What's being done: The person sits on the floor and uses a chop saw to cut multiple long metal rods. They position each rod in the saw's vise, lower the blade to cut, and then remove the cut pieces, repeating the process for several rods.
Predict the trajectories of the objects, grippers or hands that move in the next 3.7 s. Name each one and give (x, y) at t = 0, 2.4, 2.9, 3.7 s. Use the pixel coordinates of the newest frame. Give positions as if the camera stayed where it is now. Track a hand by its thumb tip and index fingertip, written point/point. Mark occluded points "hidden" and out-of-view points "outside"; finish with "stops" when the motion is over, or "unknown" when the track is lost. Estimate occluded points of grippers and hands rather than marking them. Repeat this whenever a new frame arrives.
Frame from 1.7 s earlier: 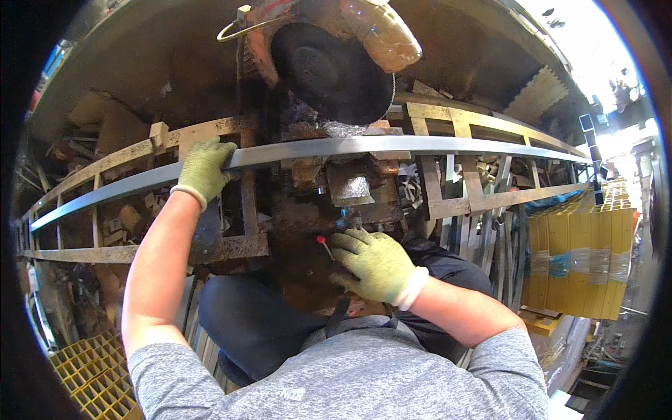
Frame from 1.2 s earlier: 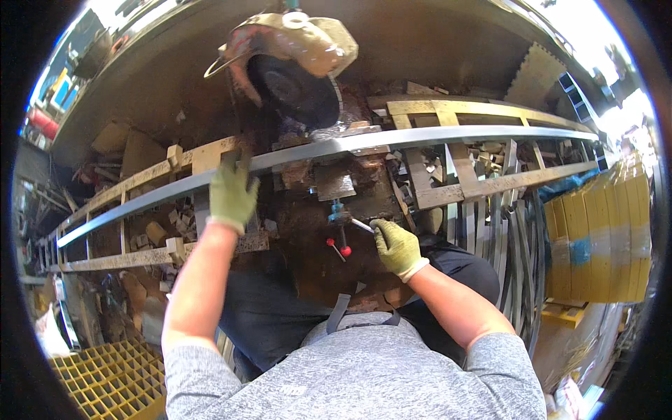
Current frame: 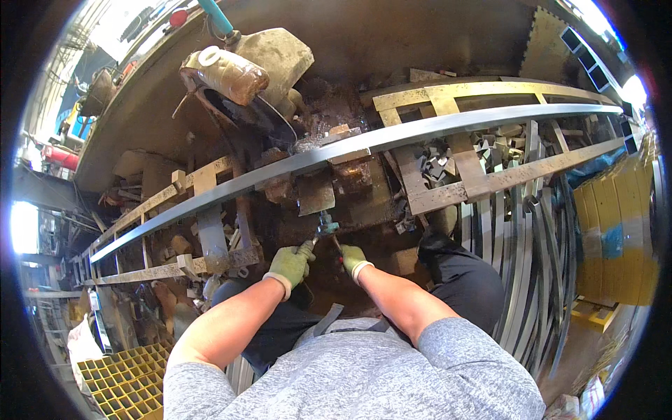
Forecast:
long square metal rod: (341, 149) (300, 163) (302, 161) (389, 137)
chop saw head with blue handle: (239, 94) (292, 85) (291, 90) (275, 101)
left hand: (310, 242)/(311, 261) (238, 185)/(232, 176) stops

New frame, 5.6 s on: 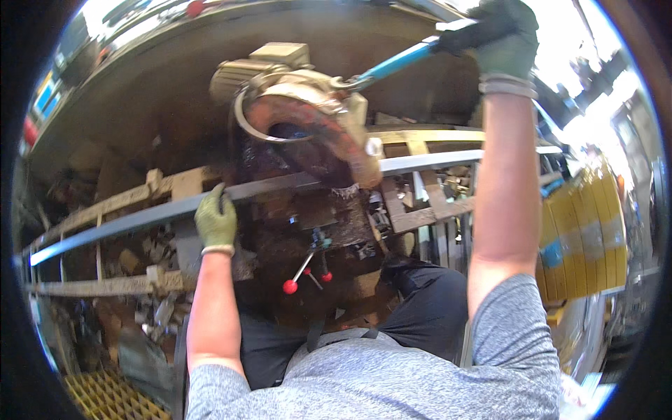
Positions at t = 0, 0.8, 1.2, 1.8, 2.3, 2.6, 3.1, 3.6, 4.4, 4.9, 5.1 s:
long square metal rod: (304, 181) (386, 166) (383, 167) (298, 181) (295, 181) (428, 160) stops
chop saw head with blue handle: (304, 126) (322, 121) (323, 121) (303, 123) (300, 126) (301, 129) (295, 108) (288, 94) (276, 97) stops
vise handle with red knobs: (310, 265) (310, 265) (310, 265) (310, 265) (310, 265) (310, 265) (310, 265) (310, 265) (315, 262) (327, 258) (315, 257)
left hand: (225, 195)/(222, 186) (220, 196)/(216, 186) (220, 196)/(217, 186) (224, 196)/(221, 187) (224, 195)/(222, 186) (227, 195)/(223, 186) (230, 196)/(225, 185) (231, 198)/(225, 183) (308, 271)/(297, 271) (339, 246)/(342, 255) (341, 261)/(349, 269)
right hand: (468, 19)/(484, 16) (516, 30)/(514, 24) (518, 33)/(511, 26) (535, 44)/(523, 29) (538, 51)/(526, 43) (543, 71)/(532, 60) outside outside (316, 275)/(316, 268) (311, 275)/(315, 267) (308, 302)/(292, 281)

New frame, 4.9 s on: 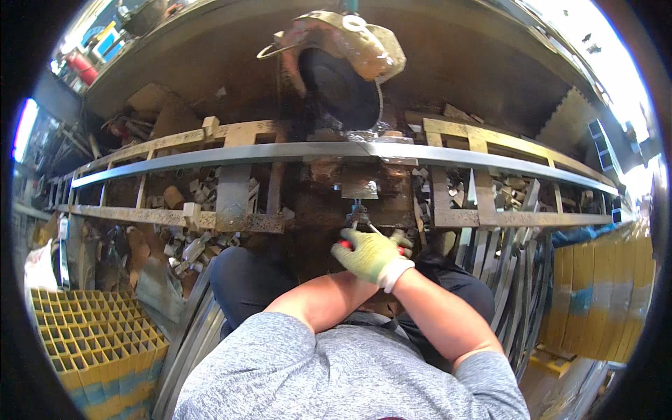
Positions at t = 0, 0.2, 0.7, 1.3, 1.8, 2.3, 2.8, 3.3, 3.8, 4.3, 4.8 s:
square metal rod section: (210, 156) (210, 156) (204, 156) (208, 178) (236, 182) (216, 278) (164, 419) (168, 396) (154, 383) (176, 337) hidden
vise handle with red knobs: (362, 233) (347, 228) (334, 237) stops
left hand: (377, 225)/(376, 235) (373, 239)/(378, 250) (260, 148)/(264, 157) (244, 178)/(253, 177) (170, 182)/(178, 171) (127, 309)/(109, 264) (210, 372)/(183, 345) (181, 350)/(177, 340) (160, 357)/(161, 350) (174, 320)/(176, 312) (174, 281)/(173, 274)
right hand: (339, 245)/(346, 239) (324, 269)/(315, 245) (362, 255)/(357, 240) (305, 192)/(303, 162) (333, 197)/(329, 167) (330, 223)/(329, 188) (338, 211)/(310, 194) (249, 245)/(226, 237) (209, 302)/(185, 292) (203, 304)/(183, 295) (378, 215)/(379, 195)

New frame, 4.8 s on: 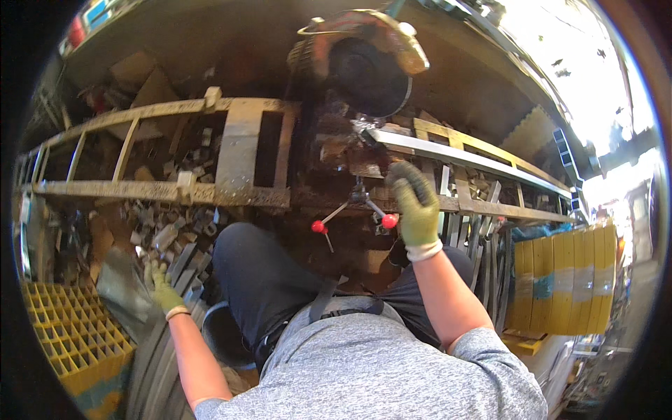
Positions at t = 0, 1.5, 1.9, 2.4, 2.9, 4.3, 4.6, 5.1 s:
long square metal rod: (472, 160) (473, 162) (419, 137) (366, 140) (368, 125) (317, 137) (304, 132) (292, 132)
left hand: (153, 266)/(149, 260) (387, 173)/(400, 147) (261, 139)/(269, 120) (142, 139)/(158, 122) (222, 135)/(240, 112) (271, 142)/(281, 121) (188, 136)/(202, 117) (237, 137)/(248, 123)
right hand: (398, 185)/(399, 168) (435, 154)/(422, 160) (396, 168)/(391, 164) (399, 165)/(397, 157) (416, 156)/(415, 147) (422, 155)/(422, 140) (451, 170)/(450, 152) (434, 164)/(431, 144)

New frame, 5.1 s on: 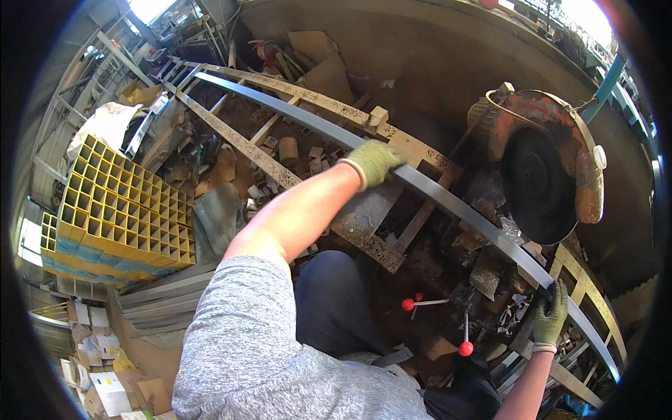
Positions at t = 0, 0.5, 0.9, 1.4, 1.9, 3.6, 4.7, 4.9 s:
long square metal rod: (441, 195) (420, 183) (472, 222) (504, 244) (503, 243) (461, 211) (478, 222) (482, 225)
chop saw head with blue handle: (543, 157) (543, 157) (543, 157) (543, 157) (543, 157) (542, 160) (547, 185) (551, 190)
vise handle with red knobs: (449, 312) (449, 312) (449, 312) (449, 308) (436, 306) stops
left hand: (385, 171)/(402, 163) (337, 142)/(357, 134) (436, 215)/(454, 192) (438, 210)/(453, 189) (443, 211)/(458, 190) (449, 215)/(452, 195) (446, 210)/(450, 191) (447, 209)/(451, 191)
right hand: (548, 303)/(558, 281) (546, 293)/(553, 275) (540, 287)/(552, 272) (461, 345)/(474, 330) (408, 323)/(415, 314) unknown

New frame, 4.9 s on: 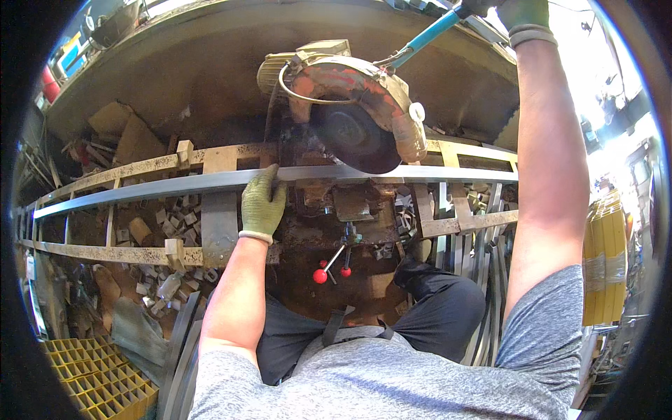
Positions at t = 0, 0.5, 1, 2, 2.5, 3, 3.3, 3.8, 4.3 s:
chop saw head with blue handle: (352, 105) (352, 107) (353, 107) (358, 111) (359, 114) (361, 116) (364, 117) stops
right hand: outside outside outside outside/(535, 0) (516, 28)/(528, 30) (537, 31)/(534, 37) (570, 62)/(560, 50) (570, 79)/(565, 67) (574, 85)/(568, 70)

